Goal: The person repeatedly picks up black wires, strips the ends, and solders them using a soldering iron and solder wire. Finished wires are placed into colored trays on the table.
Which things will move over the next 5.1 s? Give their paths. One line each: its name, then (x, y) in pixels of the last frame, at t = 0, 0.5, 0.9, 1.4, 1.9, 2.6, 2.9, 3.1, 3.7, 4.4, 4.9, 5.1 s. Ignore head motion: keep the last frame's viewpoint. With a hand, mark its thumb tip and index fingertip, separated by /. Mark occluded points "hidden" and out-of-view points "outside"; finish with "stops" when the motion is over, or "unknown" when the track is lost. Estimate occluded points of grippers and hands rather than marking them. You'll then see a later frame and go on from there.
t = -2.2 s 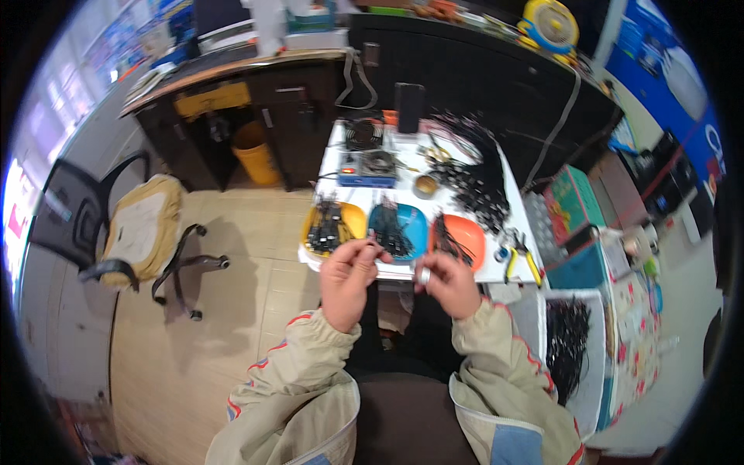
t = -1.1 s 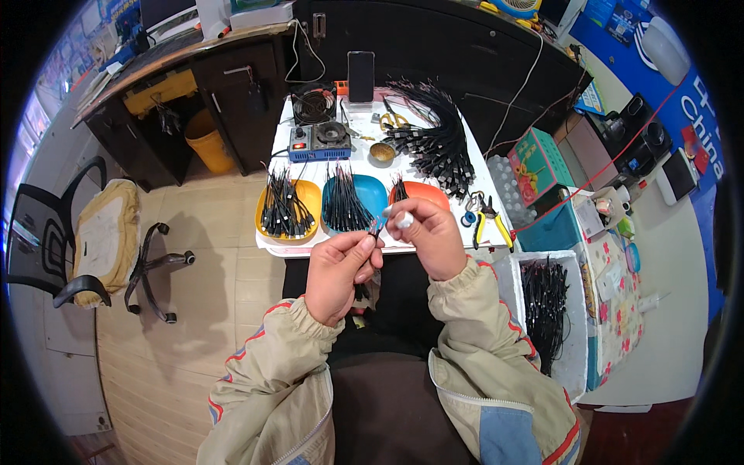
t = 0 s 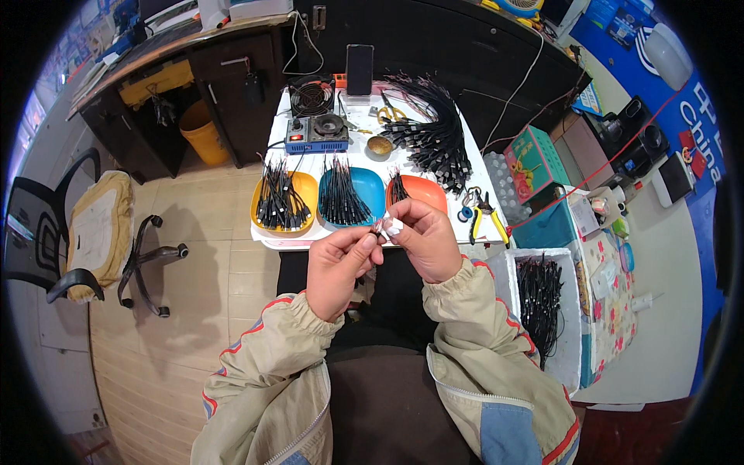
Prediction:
black cable bundle with stripped ends: (377, 235) (382, 247) (379, 248) (376, 253) (376, 263) (386, 266) (386, 270) (387, 268) (387, 271) (380, 289) stops
left hand: (370, 239)/(382, 235) (376, 250)/(387, 256) (376, 255)/(386, 254) (374, 257)/(382, 260) (370, 267)/(379, 274) (373, 273)/(383, 259) (377, 277)/(379, 268) (377, 278)/(383, 264) (378, 276)/(380, 270) (373, 288)/(381, 285) (369, 285)/(378, 280) (374, 290)/(383, 285)
right hand: (391, 225)/(386, 217) (392, 233)/(383, 231) (385, 237)/(383, 230) (381, 243)/(385, 250) (401, 264)/(397, 243) (397, 266)/(394, 263) (405, 273)/(403, 259) (400, 272)/(400, 266) (399, 276)/(399, 263) (394, 286)/(392, 280) (394, 287)/(397, 270) (393, 291)/(397, 278)

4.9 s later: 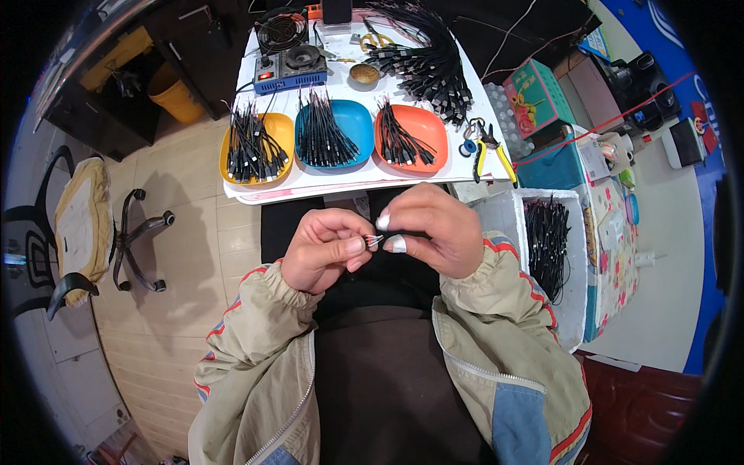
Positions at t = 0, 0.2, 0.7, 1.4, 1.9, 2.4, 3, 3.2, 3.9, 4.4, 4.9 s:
black cable bundle with stripped ends: (370, 243) (373, 246) (376, 241) (376, 244) (386, 240) (389, 160) (300, 172) (296, 179) (301, 153) (268, 108) (267, 110)
left hand: (359, 243)/(370, 236) (366, 249)/(376, 242) (369, 244)/(376, 239) (370, 245)/(379, 242) (375, 236)/(387, 234) (386, 164)/(386, 156) (362, 85)/(359, 83) (361, 86)/(358, 84) (354, 62)/(353, 59) (288, 61)/(290, 58) (289, 65)/(288, 66)
right hand: (390, 243)/(393, 223) (389, 248)/(393, 233) (400, 240)/(401, 224) (401, 246)/(400, 233) (394, 238)/(401, 229) (411, 178)/(404, 188) (357, 223)/(352, 231) (357, 227)/(352, 235) stops

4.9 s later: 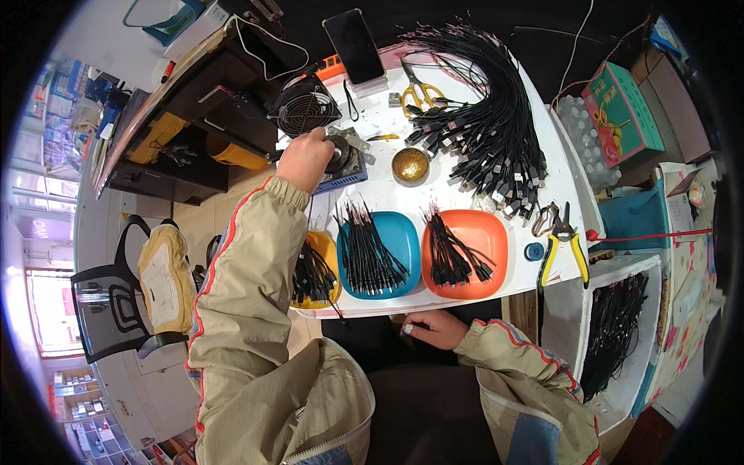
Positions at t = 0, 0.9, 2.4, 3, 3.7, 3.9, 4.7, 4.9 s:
black cable bundle with stripped ends: (310, 215) (359, 316) (620, 296) hidden hidden hidden hidden hidden
left hand: (323, 156)/(322, 156) (346, 268)/(354, 256) (332, 277)/(337, 269) (301, 204)/(296, 205) (350, 331)/(364, 332) (350, 338)/(365, 341) (346, 326)/(363, 334) (344, 320)/(358, 327)
right hand: (407, 332)/(406, 332) (398, 330)/(389, 296) (625, 295)/(629, 296) (386, 247)/(386, 239) (369, 319)/(364, 309) (380, 329)/(370, 321) (368, 315)/(366, 305) (368, 307)/(364, 302)

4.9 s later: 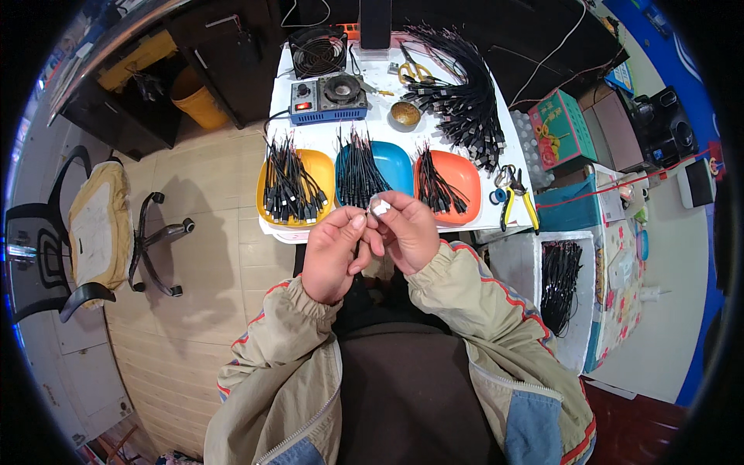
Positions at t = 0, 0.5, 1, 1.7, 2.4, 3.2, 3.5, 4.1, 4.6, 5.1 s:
black cable bundle with stripped ends: (366, 220) (340, 206) (334, 206) (385, 237) (409, 224) (410, 231) (401, 229) (388, 213) (408, 238) (424, 224)
left hand: (358, 217)/(372, 225) (335, 206)/(348, 208) (327, 197)/(341, 197) (373, 207)/(385, 198) (402, 226)/(411, 223) (406, 233)/(416, 229) (399, 229)/(406, 226) (388, 213)/(396, 209) (410, 216)/(418, 209) (422, 225)/(426, 218)
right hand: (380, 207)/(372, 206) (372, 177)/(374, 174) (383, 168)/(388, 166) (395, 236)/(395, 228) (420, 220)/(418, 212) (421, 221)/(416, 217) (414, 213)/(403, 213) (426, 169)/(429, 168) (421, 233)/(419, 225) (439, 225)/(439, 211)

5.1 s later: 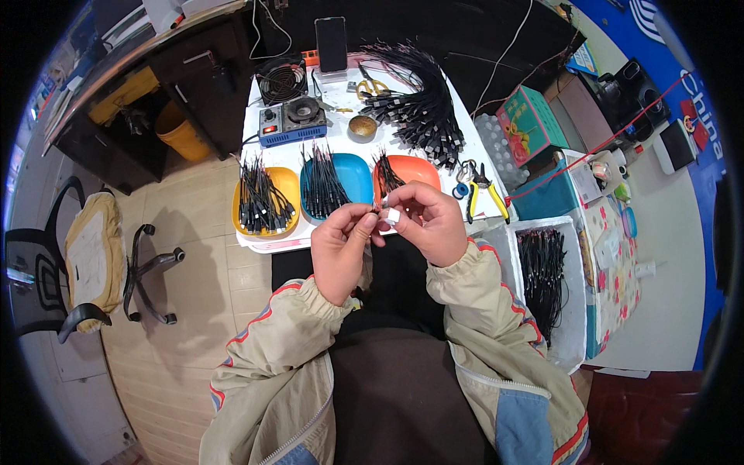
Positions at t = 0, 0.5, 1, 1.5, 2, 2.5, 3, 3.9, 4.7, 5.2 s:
black cable bundle with stripped ends: (375, 216) (374, 215) (379, 226) (368, 210) (359, 208) (379, 214) (350, 209) (365, 206) (379, 224) (379, 229)
left hand: (373, 217)/(377, 211) (370, 217)/(377, 212) (373, 225)/(384, 229) (364, 213)/(373, 217) (354, 210)/(364, 215) (384, 176)/(393, 185) (357, 205)/(369, 204) (361, 208)/(372, 204) (373, 224)/(385, 227) (374, 231)/(383, 230)
right hand: (390, 215)/(390, 204) (387, 209)/(387, 201) (391, 209)/(384, 203) (409, 139)/(406, 143) (431, 105)/(437, 116) (377, 265)/(385, 262) (370, 237)/(367, 233) (378, 204)/(377, 196) (395, 211)/(382, 203) (390, 213)/(377, 212)

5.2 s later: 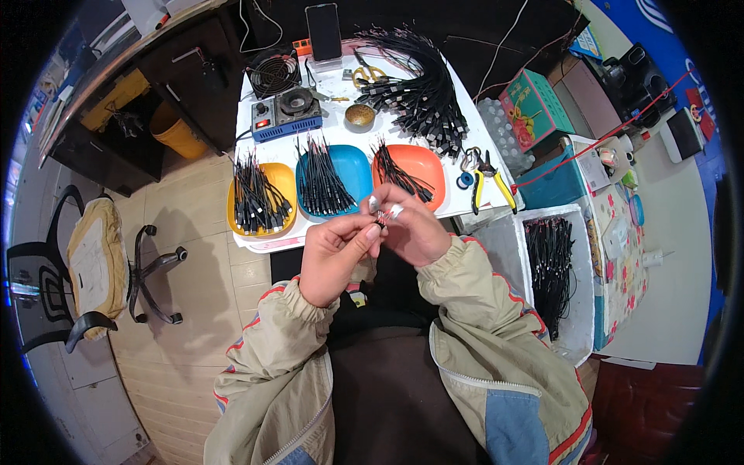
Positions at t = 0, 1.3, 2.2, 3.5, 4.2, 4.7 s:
black cable bundle with stripped ends: (379, 227) (392, 252) (395, 260) (368, 276) (384, 269) (382, 273)
left hand: (373, 229)/(383, 227) (382, 263)/(382, 258) (387, 269)/(387, 259) (362, 273)/(372, 271) (369, 269)/(377, 264) (373, 270)/(378, 267)
right hand: (390, 209)/(377, 208) (405, 254)/(406, 246) (408, 262)/(404, 254) (415, 243)/(416, 234) (394, 266)/(385, 271) (396, 273)/(395, 266)

